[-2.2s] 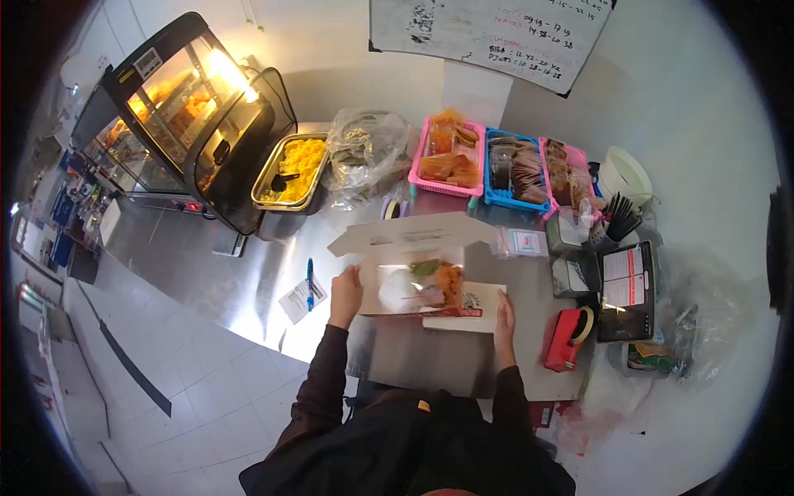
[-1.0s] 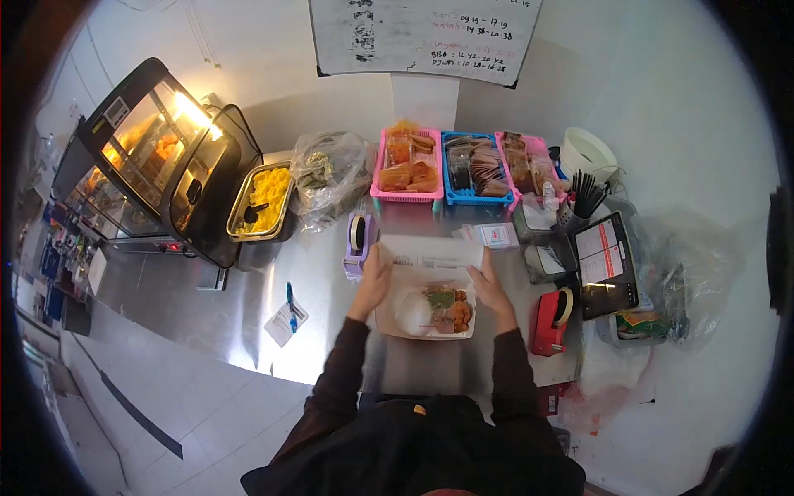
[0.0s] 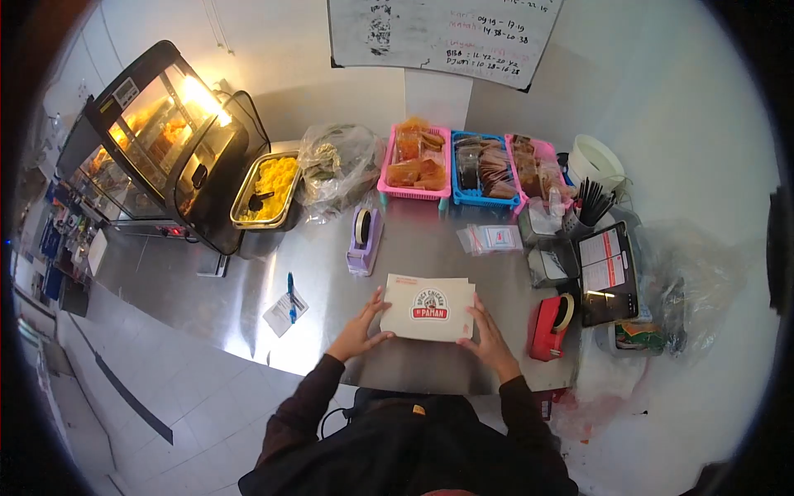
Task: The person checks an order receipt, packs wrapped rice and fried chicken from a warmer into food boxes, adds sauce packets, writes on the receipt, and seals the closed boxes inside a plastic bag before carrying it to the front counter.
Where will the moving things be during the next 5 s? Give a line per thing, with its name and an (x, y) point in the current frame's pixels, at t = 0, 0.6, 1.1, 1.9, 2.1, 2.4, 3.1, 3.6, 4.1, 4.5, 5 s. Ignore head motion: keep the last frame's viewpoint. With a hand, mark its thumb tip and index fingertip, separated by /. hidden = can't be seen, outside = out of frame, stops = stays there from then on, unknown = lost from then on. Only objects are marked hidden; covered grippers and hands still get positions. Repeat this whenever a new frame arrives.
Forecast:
white paper order receipt: (285, 311) (285, 311) (285, 311) (285, 311) (285, 311) (281, 316) (452, 304) (447, 301) (450, 301) (455, 306) (448, 303)
left hand: (391, 333)/(390, 303) (375, 285)/(377, 280) (350, 265)/(352, 269) (358, 317)/(350, 296) (284, 304)/(274, 292) (271, 308)/(268, 307) (359, 252)/(352, 251) (347, 268)/(350, 271) (429, 294)/(421, 254) (455, 309)/(456, 270) (576, 381)/(590, 364)
right hand: (461, 338)/(469, 308) (442, 339)/(441, 324) (441, 334)/(439, 324) (436, 329)/(435, 319) (437, 329)/(435, 320) (436, 330)/(436, 318) (461, 311)/(467, 292) (444, 316)/(462, 293) (443, 318)/(464, 293) (528, 354)/(539, 346) (613, 378)/(614, 376)

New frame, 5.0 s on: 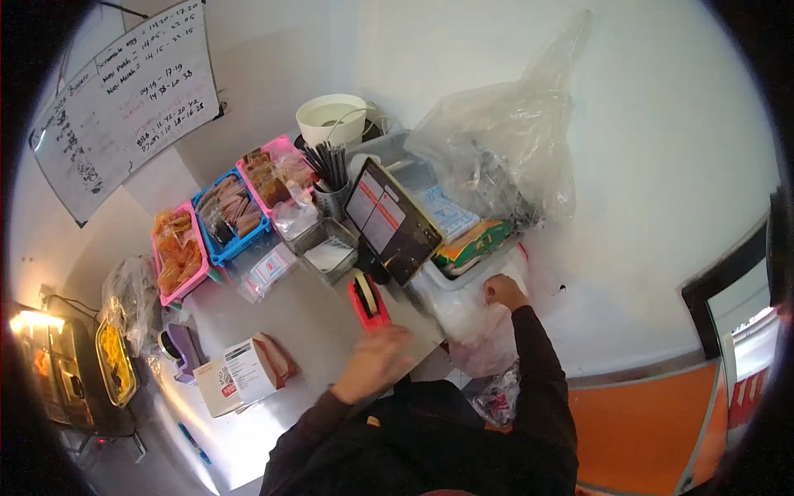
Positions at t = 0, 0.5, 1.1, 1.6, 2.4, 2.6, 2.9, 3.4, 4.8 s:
clear plastic carrier bag: (476, 316) (498, 313) (414, 315) (219, 421) (189, 486) (221, 456) (218, 429) (285, 398) (305, 403)
left hand: (407, 363)/(408, 337) (477, 315)/(477, 285) (315, 336)/(371, 303) (176, 428)/(188, 430) (194, 466)/(188, 469) (233, 442)/(223, 446) (185, 430)/(174, 433) (261, 401)/(268, 398) (282, 419)/(271, 404)
right hand: (487, 296)/(487, 294) (513, 283)/(514, 285) (484, 297)/(504, 261) (332, 388)/(325, 385) (221, 427)/(220, 421) (232, 419)/(228, 423) (284, 384)/(299, 383) (290, 397)/(279, 381) (289, 225)/(286, 216)

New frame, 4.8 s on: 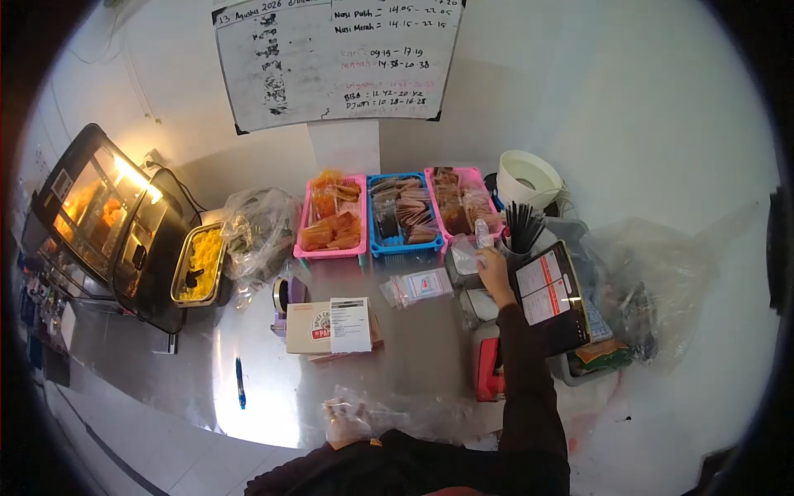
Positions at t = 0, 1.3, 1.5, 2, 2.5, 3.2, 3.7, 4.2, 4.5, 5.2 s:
cardboard food box with red logo: (328, 327) (328, 327) (328, 327) (328, 327) (328, 327) (328, 327) (328, 327) (323, 327) (313, 399) (318, 418)
cardboard food box with red logo: (345, 351) (345, 351) (345, 351) (345, 351) (345, 351) (345, 351) (341, 347) (335, 356) (327, 426) hidden
white paper order receipt: (350, 325) (350, 325) (350, 325) (350, 325) (350, 325) (350, 325) (350, 324) (352, 323) (339, 396) (344, 412)
clear plastic carrier bag: (395, 417) (347, 399) (359, 400) (353, 403) (360, 401) (358, 401) (317, 401) (317, 401) (317, 401) (339, 428)
plastic-wrapped white cutlery: (483, 236) (288, 391) (288, 391) (288, 391) (288, 391) (288, 391) (288, 391) (288, 391) hidden hidden
left hand: (360, 418)/(359, 400) (331, 389)/(333, 388) (345, 405)/(345, 390) (344, 389)/(342, 386) (327, 400)/(327, 393) (342, 416)/(329, 405) (290, 328)/(295, 337) (280, 329)/(291, 326) (275, 401)/(283, 399) (352, 432)/(344, 379)
right hand: (473, 263)/(476, 255) (377, 393)/(378, 388) (355, 400)/(356, 392) (361, 395)/(357, 377) (392, 378)/(389, 378) (387, 388)/(387, 385) (363, 320)/(370, 310) (350, 329)/(350, 321) (339, 400)/(338, 394) (356, 371)/(355, 367)

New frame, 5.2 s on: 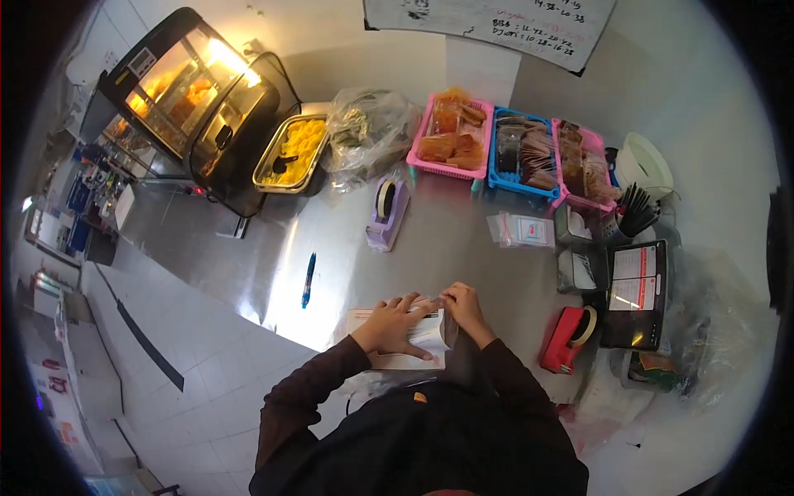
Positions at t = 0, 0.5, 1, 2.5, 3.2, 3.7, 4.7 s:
cardboard food box with red logo: (397, 339) (449, 326) (455, 330) (448, 348) (461, 349) (460, 345) (461, 331)
white paper order receipt: (428, 340) (478, 325) (482, 325) (474, 351) (489, 352) (486, 351) (500, 324)
clear plastic carrier bag: (409, 353) (457, 332) (458, 326) (483, 324) (483, 338) (464, 352) (490, 348)
left hand: (427, 363)/(439, 303) (480, 330)/(484, 285) (494, 308)/(490, 297) (477, 314)/(470, 302) (482, 293)/(476, 284) (390, 301)/(386, 282) (494, 359)/(500, 309)
right hand: (444, 297)/(443, 293) (495, 278)/(491, 275) (490, 278)/(490, 272) (510, 352)/(514, 341) (530, 363)/(536, 342) (517, 359)/(525, 350) (545, 320)/(547, 301)

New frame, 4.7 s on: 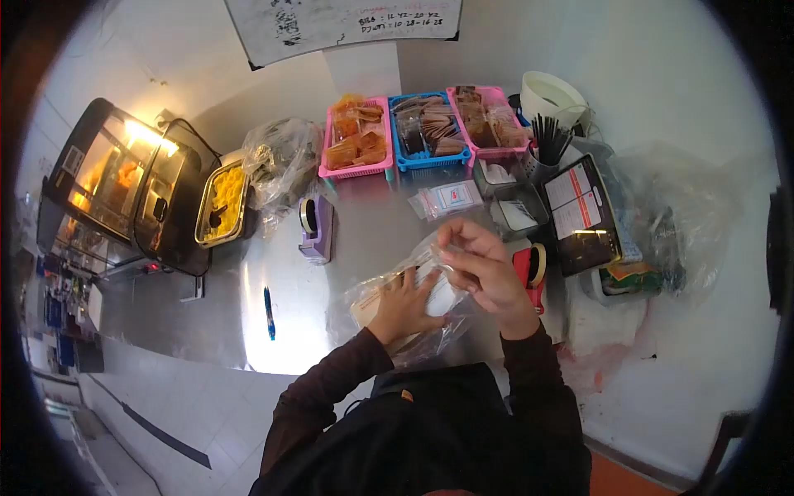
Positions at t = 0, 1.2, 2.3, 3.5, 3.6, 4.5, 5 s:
cardboard food box with red logo: (407, 308) (428, 334) (417, 264) (415, 266) (405, 270) (413, 266) (406, 264)
white paper order receipt: (440, 288) hidden (411, 242) (406, 241) (400, 247) (413, 244) (408, 244)
clear plastic carrier bag: (412, 304) (420, 332) (418, 266) (407, 275) (391, 278) (415, 274) (404, 271)
left hand: (446, 322)/(434, 273) (400, 285)/(404, 252) (443, 267)/(423, 247) (409, 263)/(398, 245) (403, 263)/(393, 246) (415, 266)/(416, 255) (403, 272)/(410, 261)
right hand: (444, 257)/(440, 239) (398, 286)/(383, 207) (399, 297)/(369, 277) (416, 343)/(398, 309) (445, 339)/(430, 310) (502, 233)/(503, 242) (519, 209)/(517, 208)

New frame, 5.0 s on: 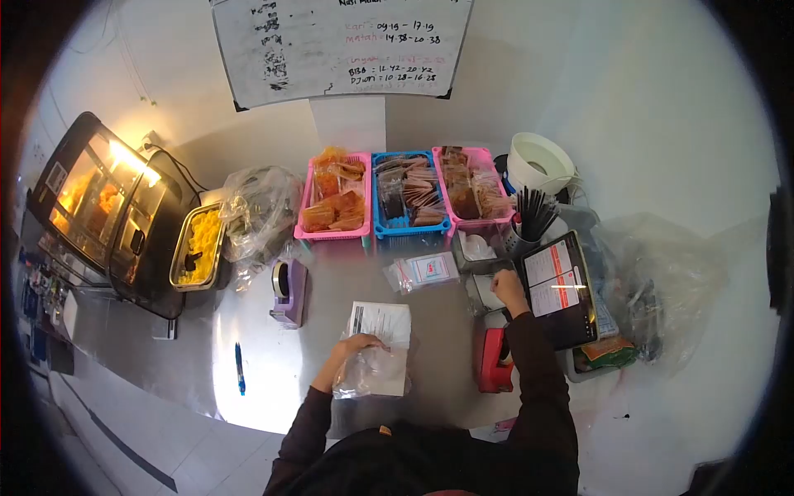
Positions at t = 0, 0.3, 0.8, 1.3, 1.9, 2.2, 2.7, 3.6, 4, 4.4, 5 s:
thin white cable tie: (490, 278) (490, 266) (399, 351) (368, 346) (366, 347) (367, 346) (363, 350) hidden hidden hidden hidden
left hand: (372, 355)/(380, 346) (372, 355)/(378, 342) (375, 354)/(374, 339) (363, 341)/(355, 321) (361, 343)/(353, 328) (360, 343)/(352, 327) (361, 351)/(351, 335) (276, 320)/(278, 320) (271, 305)/(264, 303) (279, 329)/(260, 320) (280, 334)/(261, 333)
right hand: (496, 284)/(494, 283) (499, 275)/(498, 271) (397, 354)/(394, 347) (376, 354)/(374, 348) (378, 355)/(376, 349) (378, 355)/(376, 349) (373, 357)/(370, 354) (435, 378)/(435, 373) (439, 384)/(441, 379) (467, 383)/(468, 378) (530, 325)/(538, 315)

